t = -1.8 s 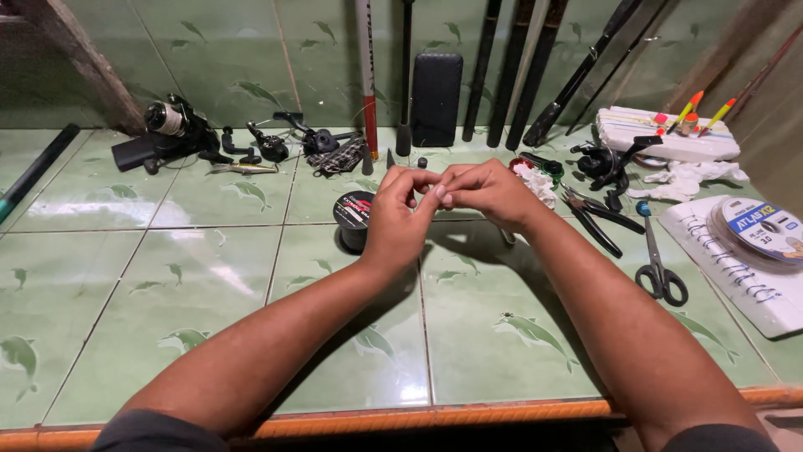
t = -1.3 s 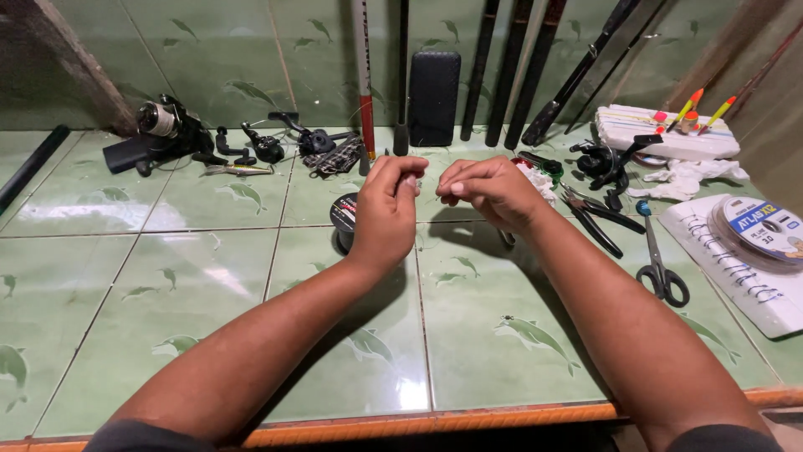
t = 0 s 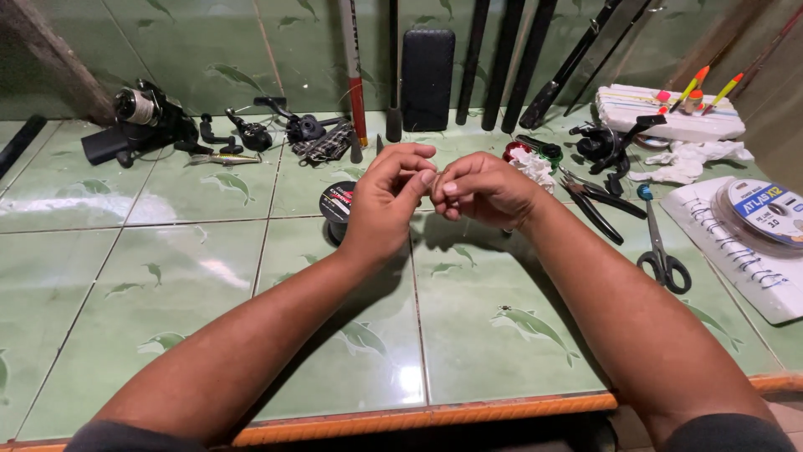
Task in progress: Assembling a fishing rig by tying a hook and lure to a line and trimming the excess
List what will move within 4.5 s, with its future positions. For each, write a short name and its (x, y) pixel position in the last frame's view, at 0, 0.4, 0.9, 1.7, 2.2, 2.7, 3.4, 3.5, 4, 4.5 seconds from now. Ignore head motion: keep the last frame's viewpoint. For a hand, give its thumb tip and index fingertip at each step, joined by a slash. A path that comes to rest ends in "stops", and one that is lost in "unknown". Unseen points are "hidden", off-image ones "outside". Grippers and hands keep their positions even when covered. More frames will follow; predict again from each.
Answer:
thin clear fishing line: (434, 183) (433, 189) (433, 186) (434, 178) (434, 183) (437, 188) (440, 189) (439, 188) (438, 189) (424, 165)
left hand: (430, 171)/(433, 172) (428, 174)/(432, 174) (433, 178)/(438, 173) (431, 174)/(436, 174) (422, 170)/(429, 170) (418, 168)/(425, 169) (418, 170)/(425, 171) (418, 169)/(425, 170) (417, 170)/(424, 169) (407, 163)/(413, 168)
right hand: (450, 187)/(445, 190) (449, 198)/(446, 202) (456, 190)/(432, 179) (442, 179)/(439, 176) (457, 174)/(454, 177) (454, 171)/(451, 175) (454, 171)/(452, 173) (456, 170)/(453, 173) (456, 173)/(452, 174) (436, 167)/(435, 164)

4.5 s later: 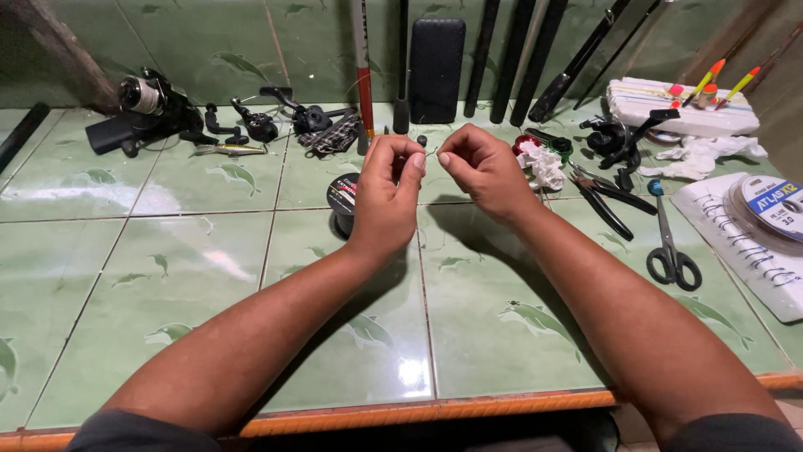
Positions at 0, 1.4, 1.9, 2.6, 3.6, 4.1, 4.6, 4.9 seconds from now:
thin clear fishing line: (432, 154) (434, 164) (453, 153) (455, 161) (440, 167) (437, 170) (437, 153) (433, 152)
left hand: (416, 151)/(421, 157) (423, 161)/(421, 163) (445, 181)/(436, 181) (441, 180)/(434, 163) (436, 161)/(428, 164) (427, 165)/(419, 166) (424, 154)/(420, 156) (426, 152)/(421, 155)
right hand: (444, 157)/(443, 154) (443, 157)/(445, 156) (477, 132)/(474, 131) (469, 141)/(464, 142) (444, 155)/(444, 155) (443, 156)/(442, 155) (449, 147)/(451, 143) (446, 149)/(447, 144)

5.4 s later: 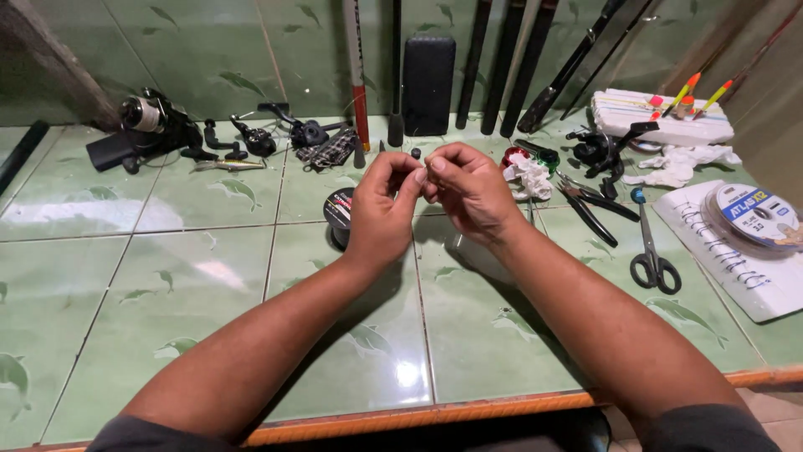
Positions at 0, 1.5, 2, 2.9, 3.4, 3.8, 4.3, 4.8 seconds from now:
left hand: (425, 170)/(426, 171) (425, 164)/(427, 164) (425, 164)/(427, 164) (428, 172)/(427, 175) (409, 166)/(408, 169) (413, 163)/(413, 164) (419, 164)/(422, 164) (420, 162)/(422, 165)
right hand: (434, 160)/(434, 155) (436, 161)/(431, 161) (436, 161)/(430, 162) (471, 134)/(468, 136) (462, 148)/(464, 147) (473, 141)/(466, 132) (434, 161)/(431, 162) (446, 156)/(448, 165)

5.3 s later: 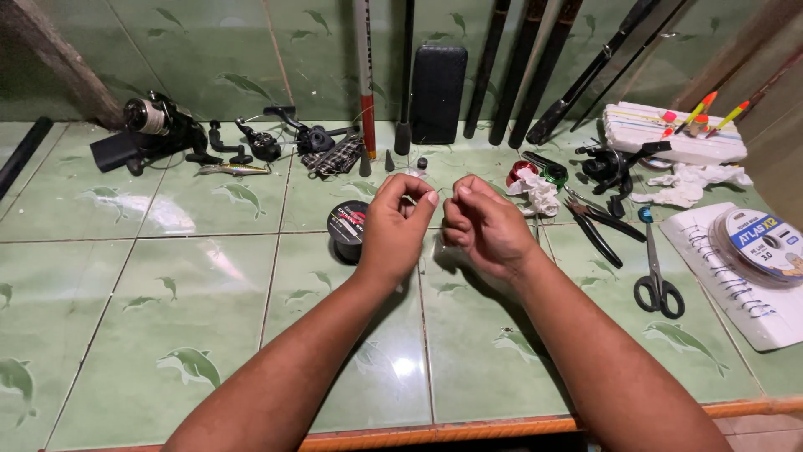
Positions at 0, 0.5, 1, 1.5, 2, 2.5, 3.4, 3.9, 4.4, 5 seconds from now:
thin clear fishing line: (443, 220) (437, 225) (436, 226) (437, 226) (438, 235) (445, 223) (436, 241) (438, 237) (436, 261) (447, 238)
left hand: (432, 197)/(432, 196) (410, 181)/(406, 181) (390, 170)/(388, 169) (381, 167)/(377, 166) (371, 163)/(369, 162) (410, 176)/(408, 173) (397, 169)/(396, 168) (394, 170)/(391, 168) (387, 167)/(385, 166) (432, 190)/(427, 187)
right hand: (462, 187)/(460, 192) (456, 203)/(459, 205) (464, 184)/(458, 200) (481, 169)/(461, 211) (464, 254)/(456, 229) (486, 184)/(473, 170) (444, 227)/(437, 226) (442, 218)/(448, 217) (445, 275)/(456, 271) (484, 179)/(468, 148)

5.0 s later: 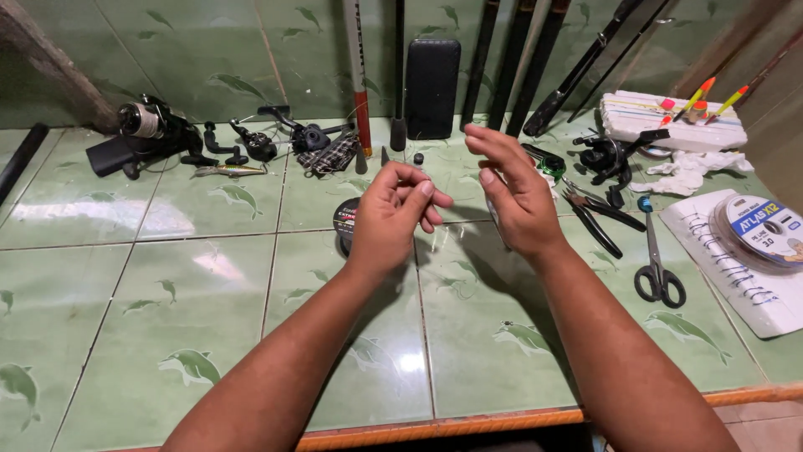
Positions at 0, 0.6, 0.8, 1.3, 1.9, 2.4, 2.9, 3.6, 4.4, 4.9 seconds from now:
thin clear fishing line: (445, 231) (433, 207) (432, 207) (426, 226) (439, 186) (446, 183) (447, 188) (444, 194) (441, 200) (443, 201)
left hand: (428, 183)/(423, 180) (424, 178)/(421, 176) (419, 174)/(418, 171) (408, 169)/(405, 166) (405, 173)/(392, 165) (420, 182)/(420, 172) (424, 198)/(431, 187) (419, 198)/(421, 195) (421, 209)/(422, 209) (417, 207)/(421, 206)
right hand: (480, 170)/(464, 139) (456, 185)/(439, 183) (451, 190)/(442, 192) (444, 203)/(442, 217) (468, 174)/(462, 186) (480, 167)/(472, 177) (479, 168)/(471, 175) (475, 171)/(466, 178) (458, 188)/(454, 193) (463, 182)/(459, 185)

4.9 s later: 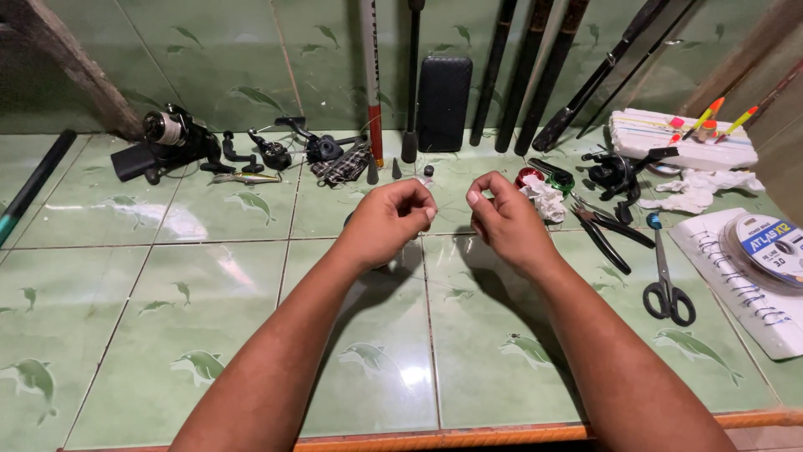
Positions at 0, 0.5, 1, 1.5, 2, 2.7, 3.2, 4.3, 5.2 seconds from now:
thin clear fishing line: (453, 211) (460, 215) (459, 218) (458, 225) (446, 243) (445, 242) (446, 241) (448, 236) (438, 239)
left hand: (428, 216)/(431, 215) (432, 228)/(440, 228) (433, 227)/(436, 232) (432, 224)/(431, 235) (428, 224)/(429, 234) (428, 227)/(428, 238) (428, 223)/(428, 234) stops
right hand: (473, 193)/(469, 196) (485, 184)/(480, 187) (484, 184)/(478, 190) (491, 180)/(486, 176) (451, 219)/(452, 223) (463, 226)/(452, 230) (463, 216)/(462, 231) (464, 215)/(464, 227) (446, 236)/(449, 244)

